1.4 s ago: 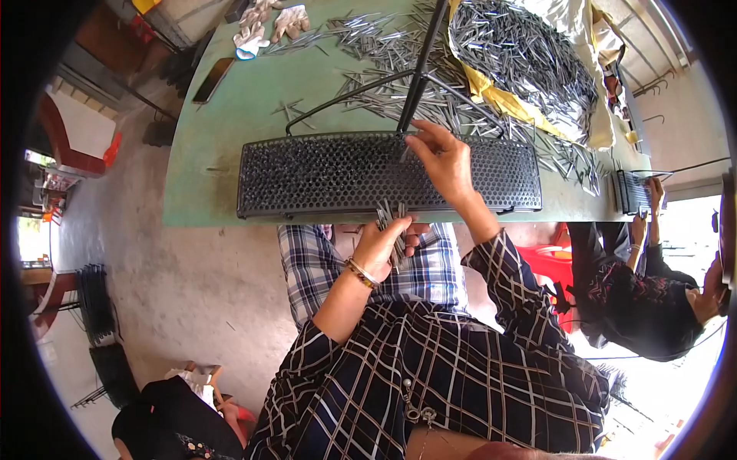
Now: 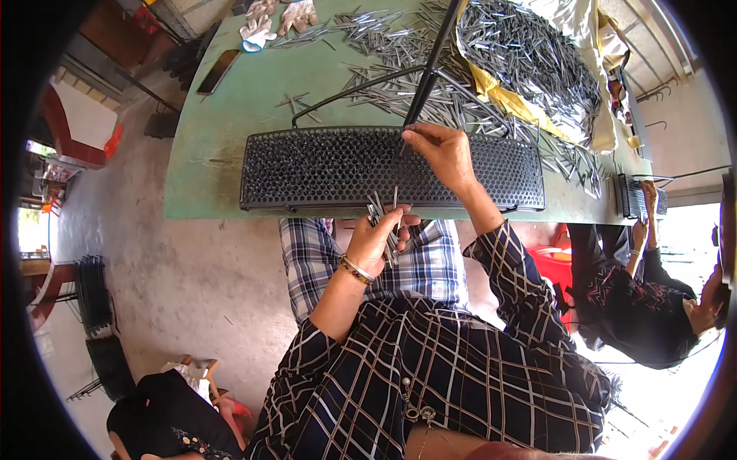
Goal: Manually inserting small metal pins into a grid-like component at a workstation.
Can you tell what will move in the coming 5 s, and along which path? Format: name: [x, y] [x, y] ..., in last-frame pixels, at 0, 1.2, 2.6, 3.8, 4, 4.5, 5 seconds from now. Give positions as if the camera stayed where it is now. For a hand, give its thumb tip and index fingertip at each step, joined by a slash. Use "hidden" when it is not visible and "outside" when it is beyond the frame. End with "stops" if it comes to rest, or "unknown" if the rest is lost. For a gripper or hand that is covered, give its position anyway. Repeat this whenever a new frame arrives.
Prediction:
right hand: [408, 136]/[412, 131] [406, 153]/[406, 140] [402, 151]/[404, 141] [380, 155]/[384, 145] [380, 178]/[386, 175] [398, 135]/[400, 130] [386, 153]/[390, 145]

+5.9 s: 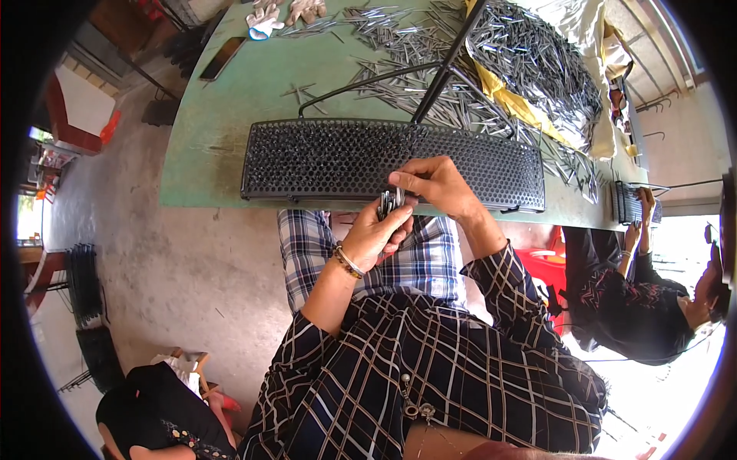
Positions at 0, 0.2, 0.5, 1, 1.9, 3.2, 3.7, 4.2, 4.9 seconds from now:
small pinch of metal pins: [398, 194] [404, 171] [393, 152] hidden hidden hidden hidden hidden hidden
right hand: [395, 176]/[399, 182] [408, 149]/[412, 155] [399, 137]/[405, 135] [403, 139]/[409, 136] [390, 155]/[394, 147] [424, 140]/[423, 144] [409, 152]/[408, 143] [408, 156]/[406, 147] [407, 153]/[408, 140]

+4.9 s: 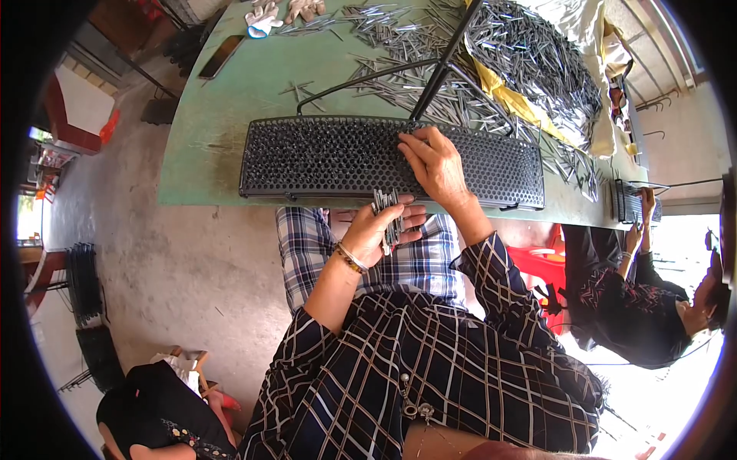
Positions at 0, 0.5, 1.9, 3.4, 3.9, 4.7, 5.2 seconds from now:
bundle of metal pins: [388, 215] [387, 212] [376, 216] [368, 212] stops
left hand: [401, 203]/[412, 199] [401, 204]/[410, 196] [387, 199]/[398, 197] [384, 198]/[387, 200] [387, 204]/[391, 207] stops
right hand: [403, 150]/[405, 137] [398, 172]/[403, 167] [388, 151]/[392, 143] [395, 141]/[397, 138] [388, 151]/[388, 144] [385, 159]/[379, 146] [393, 159]/[386, 144]

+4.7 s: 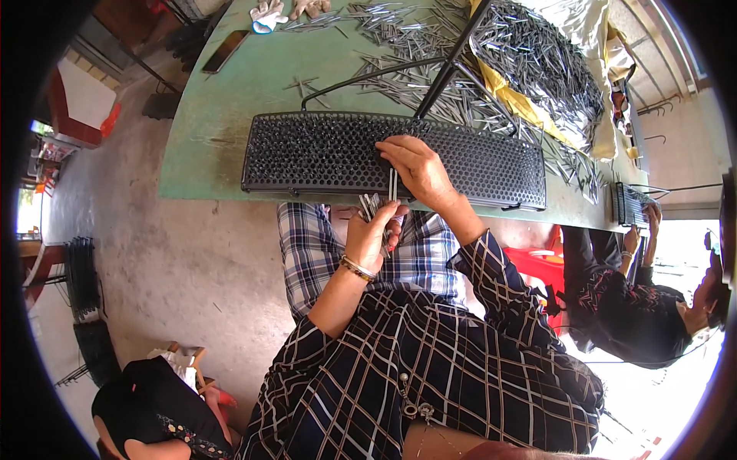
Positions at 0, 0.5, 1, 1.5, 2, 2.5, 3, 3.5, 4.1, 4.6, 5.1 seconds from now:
small pinch of metal pins: [393, 185] [391, 186] [392, 185] [390, 186] [388, 186] [392, 188] [397, 188] [376, 155] hidden hidden hidden
right hand: [390, 156]/[384, 143] [398, 156]/[391, 141] [396, 154]/[394, 139] [397, 148]/[395, 137] [399, 157]/[394, 148] [392, 180]/[388, 169] [401, 174]/[397, 163] [387, 147]/[386, 140] [384, 155]/[381, 147] [385, 156]/[382, 149] [380, 159]/[377, 149]

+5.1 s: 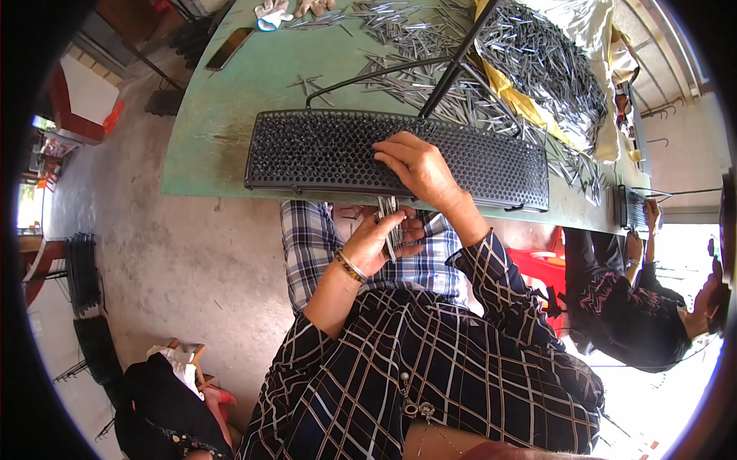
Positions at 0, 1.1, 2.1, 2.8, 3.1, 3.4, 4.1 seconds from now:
bundle of metal pins: [389, 222] [386, 218] [381, 208] [373, 212] [376, 215] [379, 216] [384, 216]
small pinch of metal pins: hidden hidden [402, 201] [397, 185] [391, 154] hidden hidden
left hand: [401, 212]/[412, 213] [400, 211]/[409, 204] [398, 202]/[405, 198] [391, 204]/[400, 199] [390, 203]/[402, 201] [391, 206]/[403, 203] [399, 208]/[412, 206]
right hand: [385, 157]/[382, 147] [391, 161]/[393, 152] [400, 181]/[400, 179] [399, 172]/[396, 170] [397, 148]/[394, 141] [395, 162]/[393, 153] [393, 195]/[394, 194]

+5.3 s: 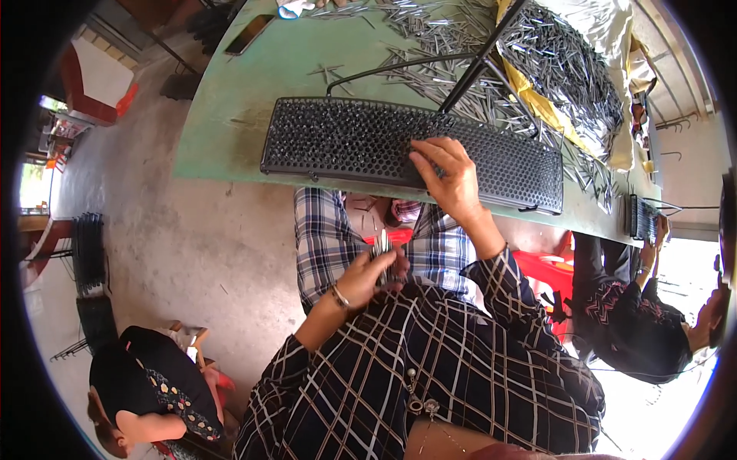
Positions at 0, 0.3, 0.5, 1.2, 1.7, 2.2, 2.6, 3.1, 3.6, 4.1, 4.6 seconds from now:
bundle of metal pins: [382, 250] [381, 225] [369, 225] [368, 217] [362, 209] [370, 218] [375, 217] [375, 218] [378, 218] [373, 207] [372, 202]
left hand: [395, 255]/[405, 258] [395, 226]/[405, 230] [383, 223]/[393, 232] [382, 216]/[389, 211] [380, 204]/[388, 201] [382, 214]/[394, 217] [385, 213]/[396, 216] [386, 214]/[398, 215] [390, 214]/[400, 216] [389, 204]/[401, 203] [388, 198]/[400, 200]
right hand: [418, 159]/[418, 146] [394, 208]/[390, 212] [390, 209]/[388, 209] [387, 198]/[381, 193] [404, 170]/[400, 161] [393, 150]/[392, 141] [391, 157]/[392, 146] [391, 157]/[392, 148] [388, 159]/[387, 150] [391, 191]/[394, 189] [404, 174]/[405, 170]

